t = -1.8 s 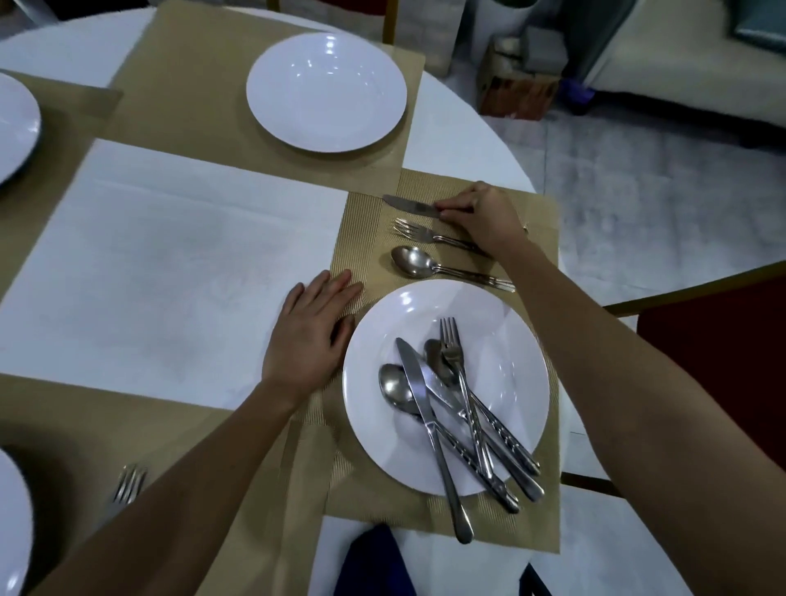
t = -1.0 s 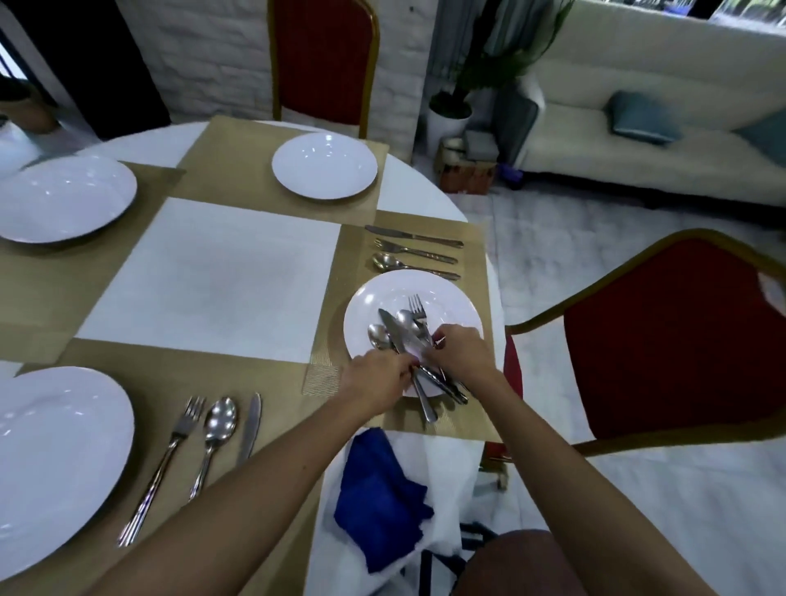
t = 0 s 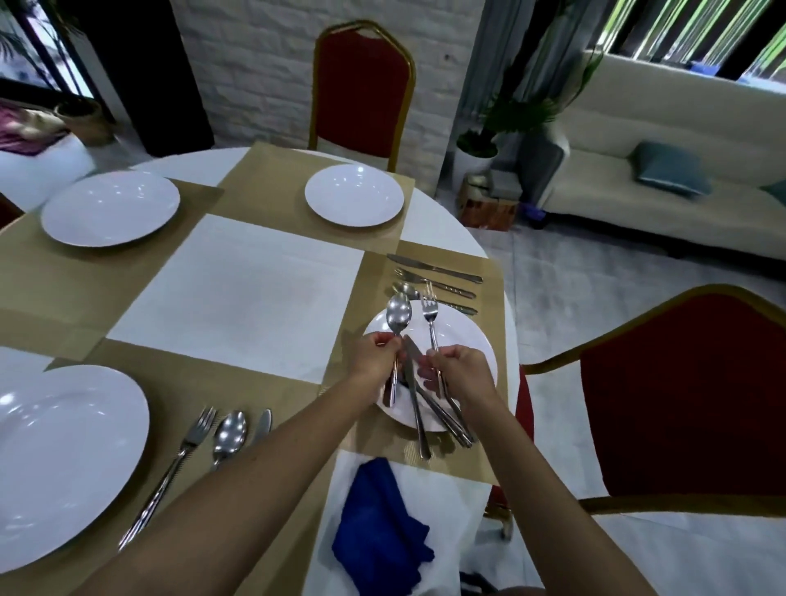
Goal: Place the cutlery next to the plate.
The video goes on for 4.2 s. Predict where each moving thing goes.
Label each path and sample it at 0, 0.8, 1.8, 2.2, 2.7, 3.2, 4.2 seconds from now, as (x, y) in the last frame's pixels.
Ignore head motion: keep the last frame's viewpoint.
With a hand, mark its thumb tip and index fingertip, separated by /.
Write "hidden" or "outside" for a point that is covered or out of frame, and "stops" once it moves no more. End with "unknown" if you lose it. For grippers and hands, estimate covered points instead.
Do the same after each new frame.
metal spoon: (395, 344) (31, 289) (58, 261) stops
metal fork: (435, 340) (132, 286) (106, 280) (56, 274) outside (12, 271) (24, 275)
left hand: (398, 338)/(400, 341) (34, 279)/(49, 279) (56, 275)/(64, 250) outside outside stops
right hand: (428, 352)/(426, 358) (129, 295)/(122, 299) (104, 285)/(96, 287) (39, 273)/(35, 273) (16, 278)/(11, 279) (35, 284)/(27, 276) (27, 277)/(53, 260)

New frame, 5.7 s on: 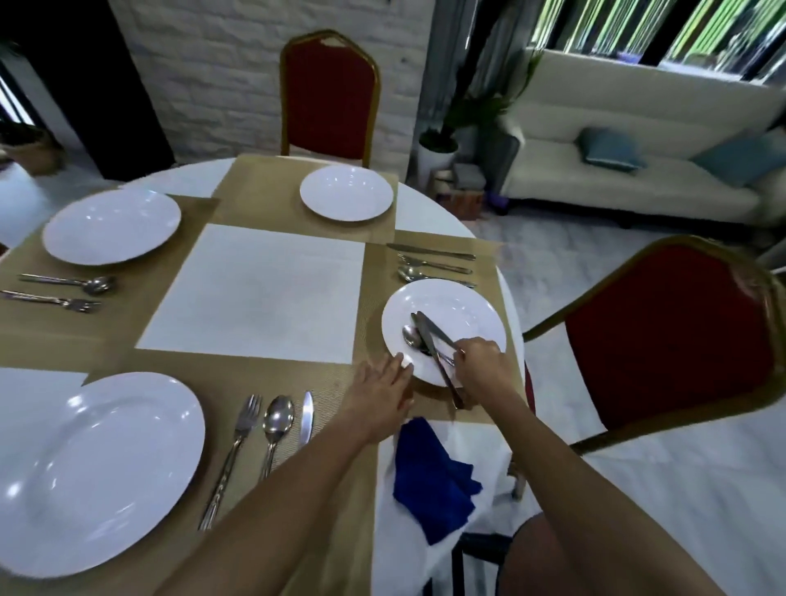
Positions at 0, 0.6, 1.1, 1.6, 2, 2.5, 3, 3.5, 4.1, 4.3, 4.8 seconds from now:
table knife: (436, 358) (425, 336) (389, 304) (213, 320) (62, 328) (53, 317) (51, 316) (51, 318) (58, 320) stops
left hand: (413, 394)/(409, 358) (416, 398)/(411, 366) (386, 343)/(393, 358) (159, 329)/(173, 348) outside (4, 361)/outside (14, 364)/outside (10, 363)/outside (175, 321)/(165, 297) (308, 345)/(305, 317) (428, 378)/(428, 347)
right hand: (462, 350)/(459, 356) (441, 353)/(445, 352) (387, 309)/(384, 314) (226, 318)/(216, 314) (64, 321)/(61, 323) (31, 309)/(35, 312) (33, 312)/(31, 306) (42, 313)/(32, 296) (264, 293)/(272, 269) (381, 320)/(383, 305) (470, 359)/(467, 361)

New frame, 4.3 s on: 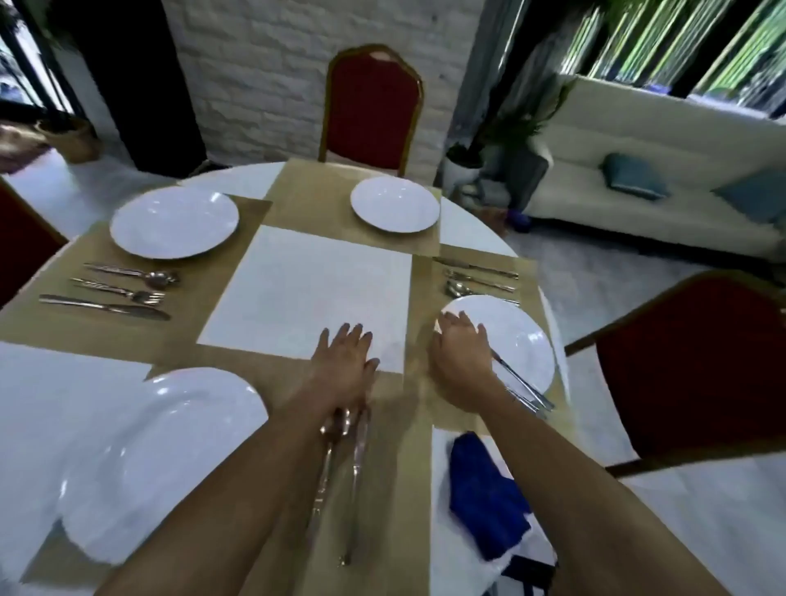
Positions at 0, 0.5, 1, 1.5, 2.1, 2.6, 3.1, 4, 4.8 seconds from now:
metal spoon: (526, 401) (526, 401) (514, 384) (518, 383) (493, 376) (488, 355) (355, 238) (344, 204) (344, 215)
metal fork: hidden hidden hidden (620, 401) (620, 401) (551, 367) (465, 216) (357, 187) (319, 192)
table knife: (521, 381) (505, 364) (523, 362) (529, 366) (525, 363) (521, 352) stops
left hand: (374, 354)/(369, 325) (486, 395)/(484, 363) (492, 383)/(498, 374) (493, 377)/(502, 371) (460, 398)/(478, 391) (474, 349)/(467, 345) (346, 232)/(348, 228) (347, 198)/(343, 196) (313, 228)/(298, 209)
right hand: (441, 334)/(440, 318) (522, 378)/(517, 379) (540, 376)/(535, 373) (543, 380)/(539, 376) (533, 376)/(527, 372) (499, 375)/(497, 364) (444, 253)/(436, 241) (366, 194)/(365, 200) (316, 192)/(325, 195)

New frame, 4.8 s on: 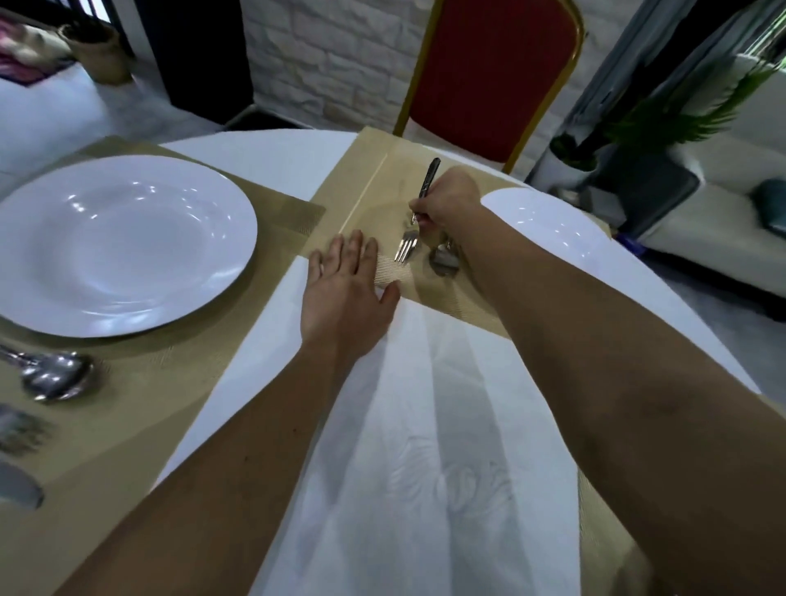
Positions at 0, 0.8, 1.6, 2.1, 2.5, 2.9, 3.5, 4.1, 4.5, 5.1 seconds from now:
metal fork: (418, 211) (419, 230) stops
table knife: outside outside outside outside hidden (752, 440) (409, 184) (382, 205) stops
left hand: (391, 279)/(370, 235) (390, 282)/(367, 238) outside outside outside (628, 434)/(648, 485) (372, 282)/(342, 237) (374, 282)/(344, 236) (374, 285)/(343, 240) outside
right hand: (405, 202)/(420, 209) (442, 190)/(446, 200) outside outside outside (677, 331)/(657, 354) (414, 156)/(425, 162) (409, 164)/(404, 175) (420, 195)/(415, 178) outside/(763, 573)

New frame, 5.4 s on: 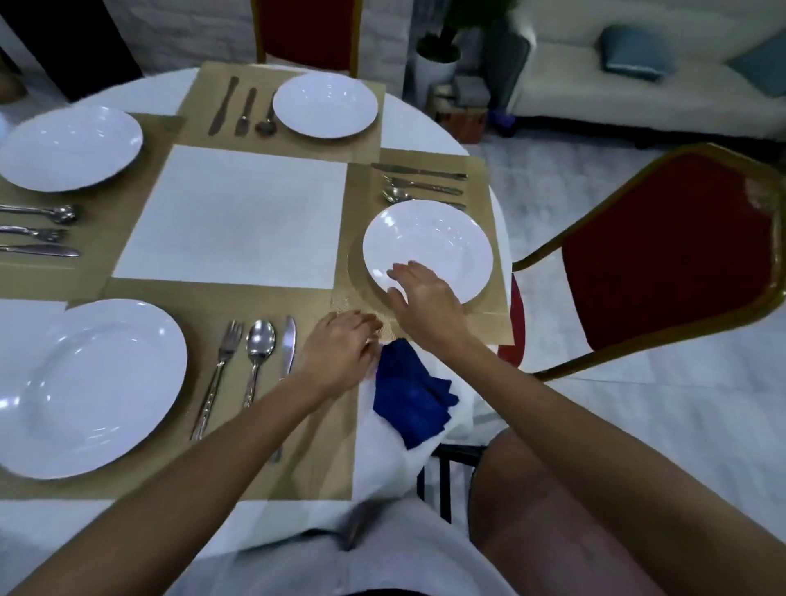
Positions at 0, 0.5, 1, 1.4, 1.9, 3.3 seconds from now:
blue cloth napkin: (411, 392) (415, 398) (385, 388) (430, 382) (587, 507) (577, 548)
left hand: (372, 343)/(375, 331) (403, 393)/(401, 359) (389, 360)/(382, 354) (376, 366)/(389, 353) (538, 448)/(538, 440) (564, 587)/(564, 523)
right hand: (393, 289)/(391, 273) (427, 410)/(445, 390) (406, 378)/(405, 372) (495, 329)/(484, 332) (681, 489)/(657, 491) (594, 586)/(602, 537)

